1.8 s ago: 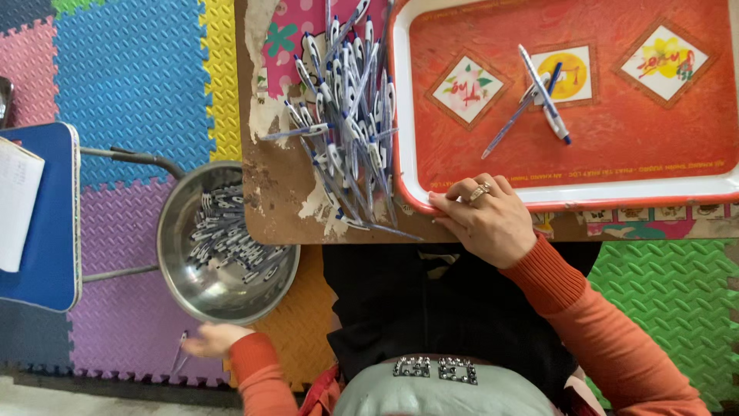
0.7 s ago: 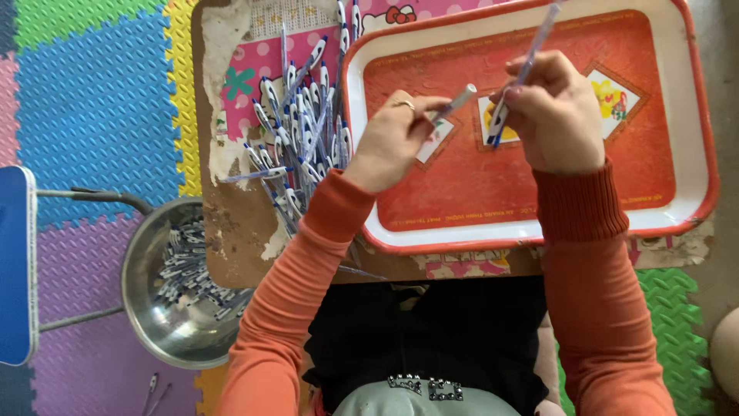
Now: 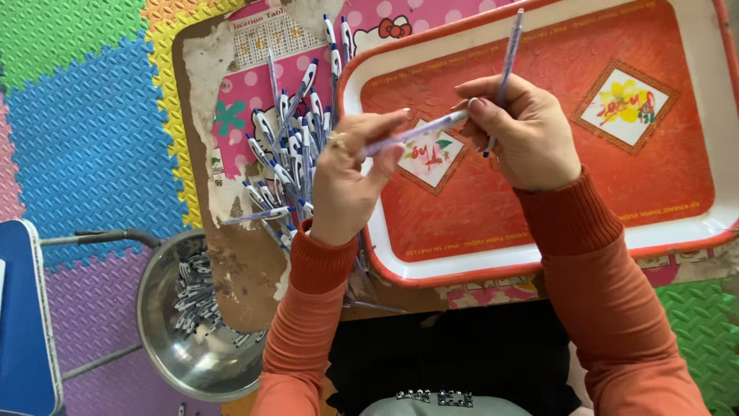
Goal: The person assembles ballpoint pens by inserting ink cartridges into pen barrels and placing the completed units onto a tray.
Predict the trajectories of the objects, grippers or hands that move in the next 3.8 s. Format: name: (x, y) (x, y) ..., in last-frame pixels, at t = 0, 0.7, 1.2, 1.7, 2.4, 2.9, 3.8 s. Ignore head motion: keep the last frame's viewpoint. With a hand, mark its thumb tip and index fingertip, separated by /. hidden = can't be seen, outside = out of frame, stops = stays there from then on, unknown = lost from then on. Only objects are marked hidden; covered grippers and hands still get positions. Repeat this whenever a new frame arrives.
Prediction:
clear pen with white clip: (413, 133) (393, 128) (381, 131) (411, 117) (413, 130) (414, 139) (402, 290)
clear pen with white clip: (505, 79) (504, 84) (498, 90) (493, 97) (511, 87) (496, 97) outside
thin blue ink refill: hidden (481, 121) (492, 127) (487, 139) (527, 89) (511, 109) (480, 268)
left hand: (401, 145)/(402, 115) (357, 135)/(340, 122) (374, 138)/(365, 145) (439, 134)/(432, 113) (435, 107)/(438, 78) (422, 155)/(415, 121) (435, 301)/(447, 293)
right hand: (473, 103)/(462, 92) (479, 113)/(474, 113) (489, 110)/(498, 121) (483, 118)/(482, 121) (511, 110)/(515, 108) (504, 114)/(509, 104) (738, 176)/outside

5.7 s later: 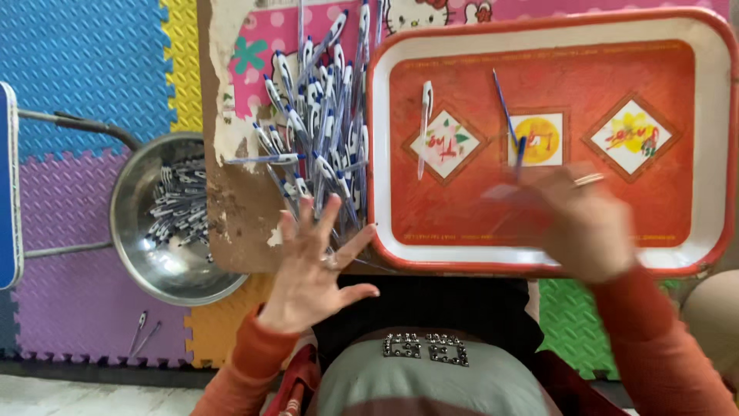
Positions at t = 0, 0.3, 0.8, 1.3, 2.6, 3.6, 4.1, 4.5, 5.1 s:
red and white tray: (547, 143) (553, 142) (554, 129) stops
clear pen with white clip: (424, 127) (424, 127) (424, 127) (424, 127) (424, 127) (424, 127) (424, 127) (424, 127) (428, 70)
clear pen with white clip: (508, 193) (455, 253) (462, 231) (490, 135) (516, 130) (340, 156) (351, 191) (397, 148) hidden
blue pen plunger: (520, 155) (520, 155) (520, 155) (520, 155) (520, 155) (520, 155) (520, 155) (520, 155) (528, 111)
left hand: (377, 292)/(368, 223) (387, 251)/(369, 179) (384, 245)/(366, 171) (338, 144)/(331, 86) (392, 127)/(401, 95) (326, 168)/(308, 164) (347, 169)/(324, 140) (417, 160)/(433, 141) (425, 105)/(434, 69)
right hand: (541, 212)/(529, 174) (451, 268)/(441, 230) (458, 244)/(450, 212) (496, 143)/(484, 125) (527, 121)/(529, 106) (537, 111)/(525, 95) (509, 106)/(518, 100) (539, 130)/(549, 130) (546, 139)/(548, 133)

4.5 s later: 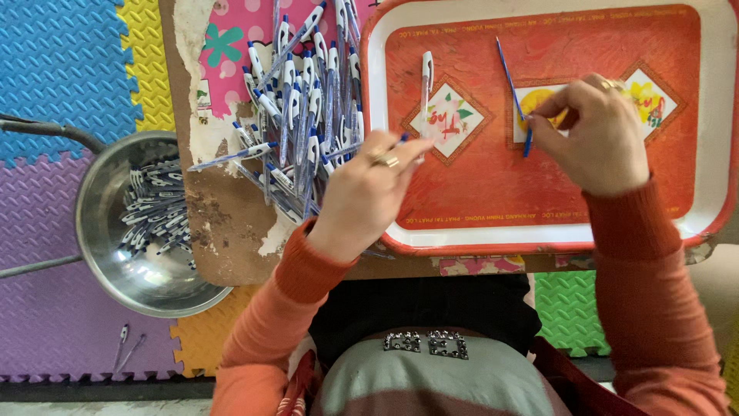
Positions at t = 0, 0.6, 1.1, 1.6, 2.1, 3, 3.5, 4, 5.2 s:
clear pen with white clip: (426, 98) (416, 61) (415, 71) stops
clear pen with white clip: (390, 150) hidden hidden (365, 185) (390, 130) (356, 145) (362, 139) (359, 146) (362, 148)
thin blue ink refill: (509, 79) (509, 79) (481, 70) (442, 49) (433, 64) (440, 121) hidden hidden hidden
blue pen plunger: (529, 139) (531, 107) (488, 87) (424, 54) stops
left hand: (413, 163)/(429, 142) (414, 99)/(421, 58) (403, 154)/(417, 112) (370, 162)/(375, 113) (398, 147)/(420, 126) (361, 137)/(346, 80) (356, 129)/(359, 90) (352, 128)/(362, 88) (356, 135)/(368, 100)
right hand: (535, 121)/(545, 120) (540, 130)/(542, 123) (502, 104)/(503, 93) (492, 67)/(485, 60) (452, 21)/(468, 32) (430, 70)/(424, 53) (390, 125)/(386, 112) (382, 134)/(377, 125) (381, 142)/(379, 134)

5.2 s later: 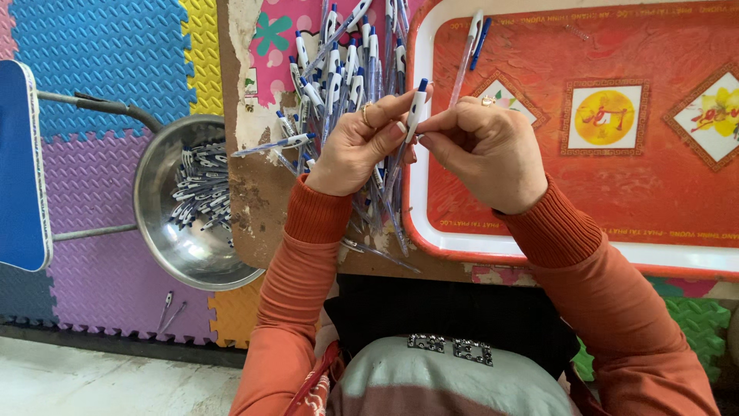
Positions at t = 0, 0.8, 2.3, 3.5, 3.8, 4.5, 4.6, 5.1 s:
clear pen with white clip: (404, 141) (415, 129) (430, 92) (400, 83) (415, 116) (451, 112) (456, 113) (542, 51)
thin blue ink refill: hidden hidden hidden (490, 73) (516, 118) (539, 138) (527, 134) (540, 137)
blue pen plunger: hidden hidden (491, 91) (554, 60) (580, 109) (607, 126) (586, 132) (577, 156)
left hand: (399, 127)/(415, 91) (416, 130)/(422, 79) (445, 85)/(419, 91) (385, 88)/(396, 74) (413, 127)/(416, 109) (462, 121)/(455, 121) (464, 121)/(457, 121) (530, 60)/(536, 40)
right hand: (424, 136)/(423, 128) (435, 121)/(433, 122) (485, 70)/(470, 85) (528, 66)/(531, 75) (549, 102)/(557, 110) (564, 126)/(578, 139) (554, 130)/(582, 141) (545, 154)/(570, 156)

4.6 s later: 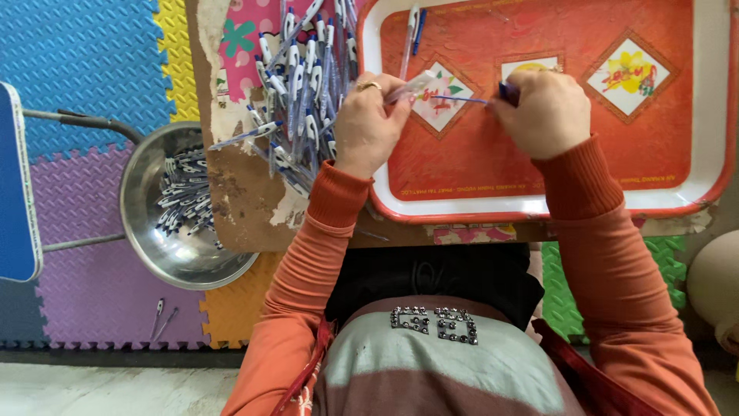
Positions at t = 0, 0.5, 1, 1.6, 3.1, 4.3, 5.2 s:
clear pen with white clip: (404, 90) (472, 31) (290, 91) (341, 95) (391, 39) stops
clear pen with white clip: hidden hidden hidden hidden hidden (357, 33) (383, 80)
thin blue ink refill: (460, 98) (470, 100) (426, 54) (411, 65) hidden hidden hidden
blue pen plunger: (503, 90) (500, 111) (439, 71) (419, 64) (419, 64) hidden hidden
left hand: (409, 95)/(404, 96) (461, 39)/(466, 23) (310, 103)/(314, 83) (347, 114)/(341, 63) (324, 131)/(312, 101) (358, 30)/(361, 16) (382, 57)/(393, 42)
right hand: (491, 100)/(517, 108) (487, 122)/(509, 122) (437, 58)/(449, 55) (507, 13)/(519, 12) (535, 12)/(548, 2) (406, 65)/(399, 58) (401, 73)/(399, 62)

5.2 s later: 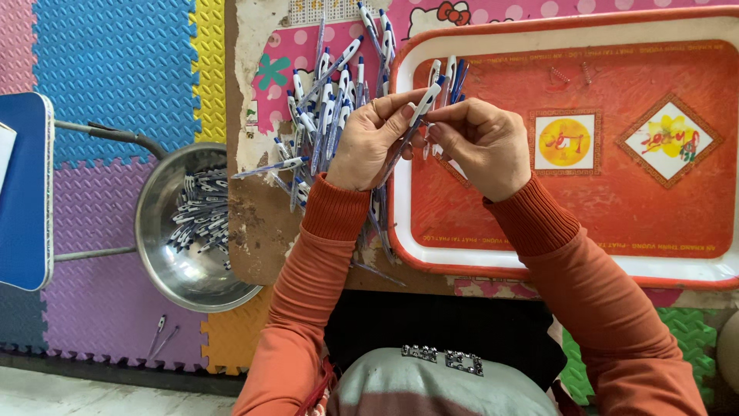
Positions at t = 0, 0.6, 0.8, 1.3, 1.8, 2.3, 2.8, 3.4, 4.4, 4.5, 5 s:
clear pen with white clip: (412, 129) (419, 131) (424, 122) (433, 110) (432, 116) (433, 113) (435, 112) (440, 126) (437, 113) (434, 110) (420, 89)
blue pen plunger: hidden hidden hidden hidden hidden hidden (457, 75) (485, 87) (473, 89) (479, 87) (491, 77)
left hand: (413, 108)/(425, 94) (422, 107)/(430, 88) (423, 106)/(429, 86) (423, 115)/(429, 81) (432, 124)/(436, 88) (436, 123)/(435, 85) (427, 123)/(436, 90) (436, 125)/(450, 103) (419, 114)/(445, 107) (419, 112)/(444, 103) (402, 97)/(399, 71)
right hand: (432, 126)/(431, 115) (436, 125)/(434, 114) (438, 123)/(434, 114) (448, 115)/(446, 104) (446, 118)/(446, 107) (449, 112)/(446, 104) (482, 80)/(471, 79) (510, 74)/(497, 77) (462, 102)/(450, 100) (464, 99)/(456, 98) (475, 91)/(464, 90)

